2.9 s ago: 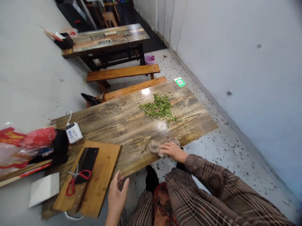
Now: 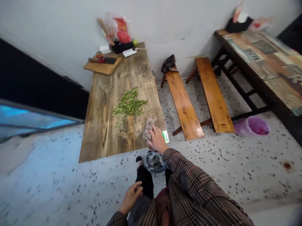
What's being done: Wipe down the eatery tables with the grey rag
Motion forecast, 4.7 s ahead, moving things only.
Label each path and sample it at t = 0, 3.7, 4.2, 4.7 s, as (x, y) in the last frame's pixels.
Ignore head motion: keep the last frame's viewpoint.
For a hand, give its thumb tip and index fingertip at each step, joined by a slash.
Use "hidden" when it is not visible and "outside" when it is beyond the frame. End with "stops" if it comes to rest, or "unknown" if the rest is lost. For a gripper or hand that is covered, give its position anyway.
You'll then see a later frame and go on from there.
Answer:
grey rag: (149, 129) (126, 105) (145, 112) (137, 112)
pile of green vegetable scraps: (129, 105) (125, 113) stops
small trash bin with plastic liner: (155, 161) hidden (139, 168) (138, 168)
right hand: (149, 141)/(149, 131) (133, 107)/(123, 102) (151, 117)/(145, 111) (140, 112)/(138, 105)

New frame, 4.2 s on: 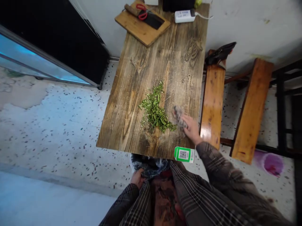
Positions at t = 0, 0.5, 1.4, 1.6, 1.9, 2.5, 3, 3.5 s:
grey rag: (179, 119) (180, 124) (154, 86) (151, 106) (155, 83) (138, 119) (140, 126) (160, 96)
pile of green vegetable scraps: (155, 111) (155, 111) (153, 112) (150, 119) (150, 117) (151, 129) (157, 134) (156, 129)
small trash bin with plastic liner: (149, 165) (147, 165) (143, 167) (144, 168) (144, 168) (147, 169) stops
left hand: (143, 168)/(146, 168) (141, 167)/(143, 167) (142, 168)/(139, 169) unknown
right hand: (185, 127)/(180, 117) (183, 127)/(183, 116) (155, 90)/(150, 83) (156, 108)/(148, 104) (151, 82)/(146, 78) (139, 121)/(130, 125) (136, 138)/(133, 145) (163, 100)/(158, 96)

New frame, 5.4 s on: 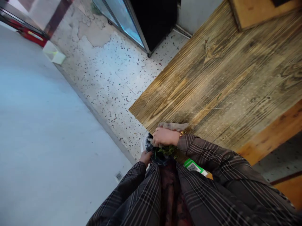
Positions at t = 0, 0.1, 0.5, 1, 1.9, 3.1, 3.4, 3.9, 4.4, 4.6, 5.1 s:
grey rag: hidden (169, 129) (192, 109) (162, 129) (188, 135) (171, 132) (175, 127) (185, 141) (182, 146) (184, 143) (206, 136)
pile of green vegetable scraps: hidden (171, 151) (173, 139) (169, 149) (171, 143) (170, 152) (174, 152) (173, 149) (158, 148) stops
left hand: (155, 151)/(154, 151) (154, 151)/(154, 151) (154, 149)/(155, 150) (155, 149)/(155, 150) (156, 148)/(156, 148) (156, 150)/(156, 150) (156, 150)/(156, 150) (156, 153)/(156, 154) (152, 154)/(152, 154) stops

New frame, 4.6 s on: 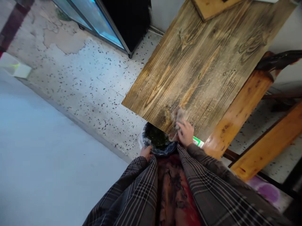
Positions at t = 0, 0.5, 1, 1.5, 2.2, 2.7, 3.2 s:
grey rag: (178, 122) (194, 108) (171, 115) (222, 62) (176, 96) (145, 133) (185, 68)
pile of green vegetable scraps: (156, 136) (156, 135) (156, 136) (156, 137) (154, 135) (150, 135) (146, 135)
small trash bin with plastic liner: (158, 139) (156, 138) (156, 138) (156, 138) (155, 137) (148, 143) (147, 138)
left hand: (151, 143)/(152, 144) (151, 144)/(151, 142) (152, 142)/(152, 141) (152, 141)/(151, 138) (151, 140)/(150, 139) (150, 144)/(149, 143) (142, 146)/(141, 144)
right hand: (178, 132)/(175, 123) (208, 103)/(208, 93) (176, 124)/(171, 120) (226, 65)/(229, 56) (185, 93)/(178, 88) (156, 128)/(148, 128) (179, 70)/(182, 59)

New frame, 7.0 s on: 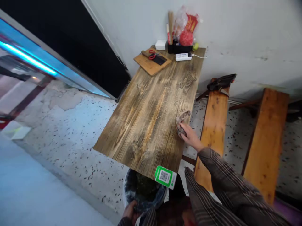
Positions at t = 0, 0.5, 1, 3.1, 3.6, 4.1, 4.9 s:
grey rag: (183, 123) (114, 211) hidden (121, 112) (123, 110) (126, 111) (130, 93)
pile of green vegetable scraps: (145, 187) (104, 208) (52, 223) hidden (98, 124) hidden hidden
small trash bin with plastic liner: (145, 190) (121, 195) (86, 201) hidden (116, 123) stops
left hand: (138, 201)/(136, 198) (116, 203)/(119, 202) (82, 211)/(87, 208) unknown
right hand: (181, 135)/(178, 126) (124, 195)/(118, 188) unknown

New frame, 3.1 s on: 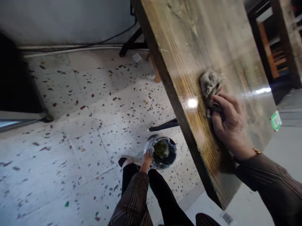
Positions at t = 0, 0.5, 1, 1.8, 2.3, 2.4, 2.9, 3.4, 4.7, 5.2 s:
grey rag: (211, 90) (219, 80) (204, 85) (181, 27) hidden hidden hidden hidden hidden outside
right hand: (216, 112)/(213, 97) (218, 109)/(218, 94) (209, 109)/(210, 94) (173, 19)/(178, 34) unknown

